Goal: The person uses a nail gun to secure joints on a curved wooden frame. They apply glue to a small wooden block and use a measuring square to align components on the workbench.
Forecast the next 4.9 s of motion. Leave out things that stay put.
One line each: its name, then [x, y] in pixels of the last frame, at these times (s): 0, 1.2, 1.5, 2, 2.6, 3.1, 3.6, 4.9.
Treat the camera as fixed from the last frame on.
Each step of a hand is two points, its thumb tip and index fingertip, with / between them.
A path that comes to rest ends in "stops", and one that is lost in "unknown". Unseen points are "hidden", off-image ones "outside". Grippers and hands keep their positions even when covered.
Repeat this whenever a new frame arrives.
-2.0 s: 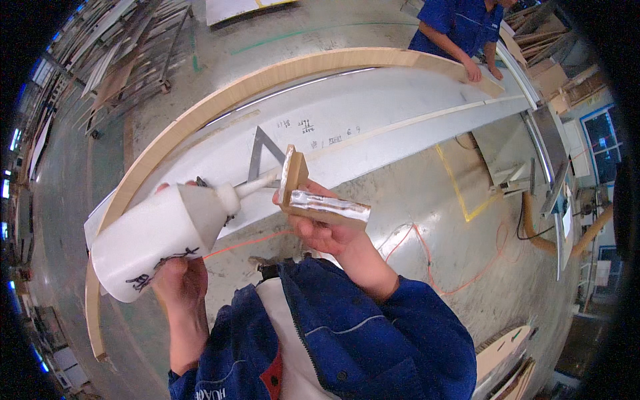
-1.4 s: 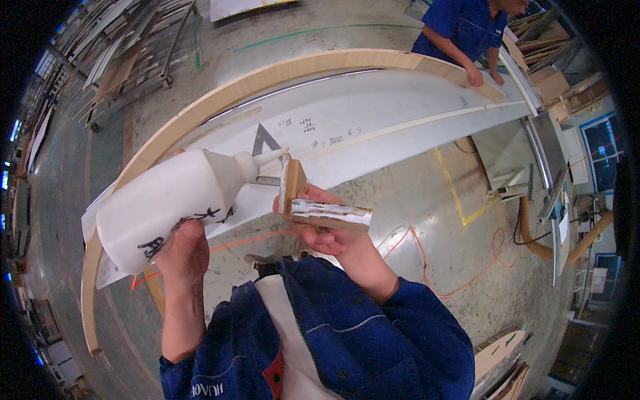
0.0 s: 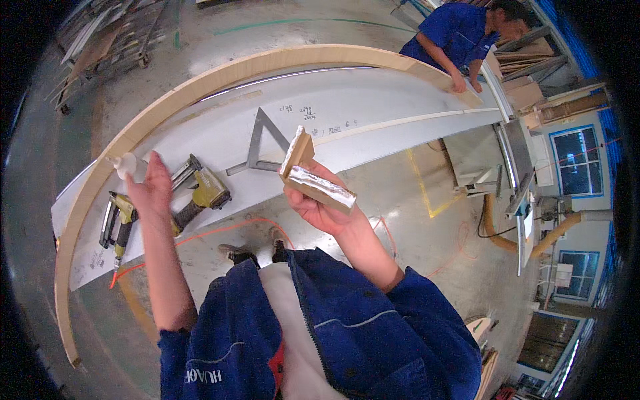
white plastic glue bottle: [132, 168] [175, 164] stops
small glued wooden corner blocks: [308, 176] [310, 162] [305, 163] [307, 164] [318, 170] [311, 166] [311, 166] [318, 168]
left hand: [132, 163]/[141, 151] [360, 250]/[352, 177] [363, 251]/[357, 179] [354, 238]/[337, 173] [320, 215]/[309, 154] [365, 245]/[361, 182] [363, 257]/[372, 197] [317, 212]/[308, 157]
right hand: [312, 161]/[287, 162] [310, 150]/[294, 146] [306, 151]/[290, 147] [311, 148]/[295, 142] stops

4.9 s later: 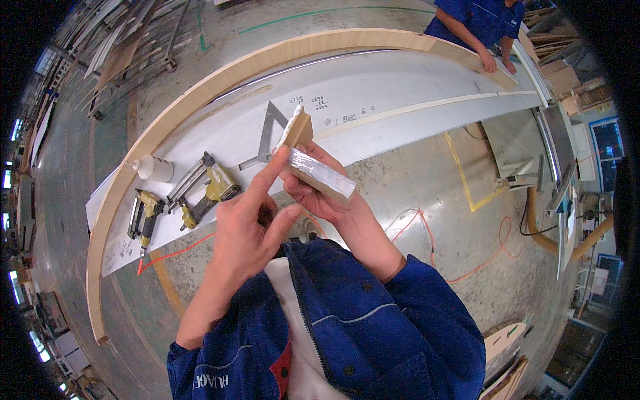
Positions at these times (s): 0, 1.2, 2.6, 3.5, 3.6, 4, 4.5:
small glued wooden corner blocks: [308, 161] [303, 161] [318, 179] [319, 175] [320, 175] [321, 171] [332, 171]
left hand: [295, 208]/[279, 151] [354, 259]/[361, 189] [291, 249]/[288, 171] [290, 238]/[252, 134] [294, 242]/[250, 134] [271, 254]/[224, 156] [257, 224]/[243, 167]
right hand: [308, 142]/[285, 139] [300, 146]/[285, 145] [312, 168]/[287, 160] [313, 160]/[284, 160] [315, 161]/[285, 160] [317, 160]/[288, 155] [327, 163]/[303, 155]

